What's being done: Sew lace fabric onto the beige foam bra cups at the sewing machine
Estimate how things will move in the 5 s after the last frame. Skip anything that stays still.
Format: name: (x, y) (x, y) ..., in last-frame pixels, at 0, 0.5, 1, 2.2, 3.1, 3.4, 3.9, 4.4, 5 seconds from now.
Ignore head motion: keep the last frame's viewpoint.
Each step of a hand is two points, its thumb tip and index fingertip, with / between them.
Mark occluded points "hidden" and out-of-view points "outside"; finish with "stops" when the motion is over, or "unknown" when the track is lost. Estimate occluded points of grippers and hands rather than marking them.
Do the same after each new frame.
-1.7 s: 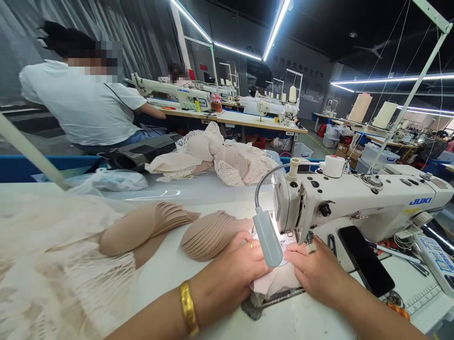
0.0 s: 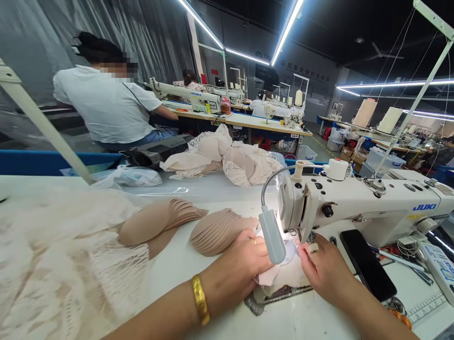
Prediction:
beige foam bra cup with lace: (282, 267) (281, 264) (280, 261) (268, 233) stops
right hand: (306, 250)/(296, 253) (302, 263)/(293, 270) (300, 270)/(295, 280) outside outside (266, 326)/(260, 335) (255, 321)/(262, 315) (254, 297)/(265, 308) (259, 289)/(264, 298)

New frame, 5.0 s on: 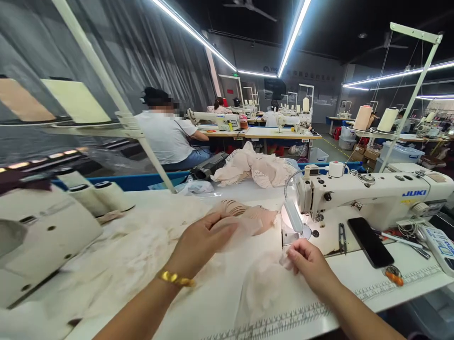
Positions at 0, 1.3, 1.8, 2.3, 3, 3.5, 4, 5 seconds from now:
sheer cream lace piece: (266, 281) (280, 244) (290, 236) (295, 237) (295, 238) (297, 244) (296, 240) hidden
left hand: (235, 222)/(233, 221) (266, 267)/(278, 268) (286, 267)/(288, 268) (291, 259)/(294, 262) (292, 252)/(299, 256) (297, 240)/(304, 241) (296, 234)/(297, 239) (267, 287)/(288, 284)
right hand: (286, 248)/(290, 259) (295, 255)/(290, 265) (304, 252)/(297, 259) (310, 253)/(305, 261) (310, 251)/(303, 257) (311, 246)/(306, 249) (311, 243)/(306, 247) (294, 295)/(301, 258)

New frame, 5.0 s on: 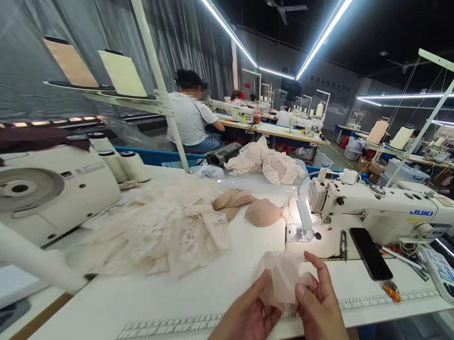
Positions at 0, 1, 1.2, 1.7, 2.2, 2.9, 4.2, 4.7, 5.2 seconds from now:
beige foam bra cup with lace: (284, 278) (296, 281) (297, 280) (303, 276) (309, 278) (300, 253) (301, 248) (304, 244) (305, 239)
left hand: (273, 275)/(290, 278) (292, 261)/(293, 253) (293, 260)/(294, 256) (303, 253)/(310, 262) unknown
right hand: (297, 287)/(303, 255) (306, 281)/(314, 250) (305, 281)/(314, 249) (303, 280)/(313, 250) (308, 265)/(302, 257) (318, 245)/(307, 250) (314, 248)/(305, 254) (320, 246)/(310, 246) (323, 239)/(317, 242)

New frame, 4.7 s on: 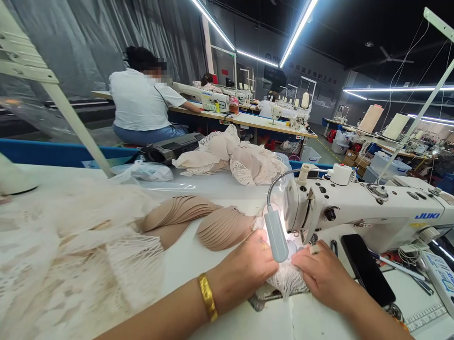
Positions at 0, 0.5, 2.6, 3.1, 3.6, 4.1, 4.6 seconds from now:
beige foam bra cup with lace: (285, 269) (287, 261) (283, 258) (283, 258) (284, 257) (281, 256) (270, 226)
left hand: (274, 258)/(270, 277) (273, 264)/(284, 269) unknown
right hand: (307, 267)/(293, 270) (311, 257)/(303, 262) (308, 256)/(299, 263) (309, 254)/(306, 265) (306, 267)/(296, 271) (302, 272)/(292, 278) (298, 266)/(289, 270)

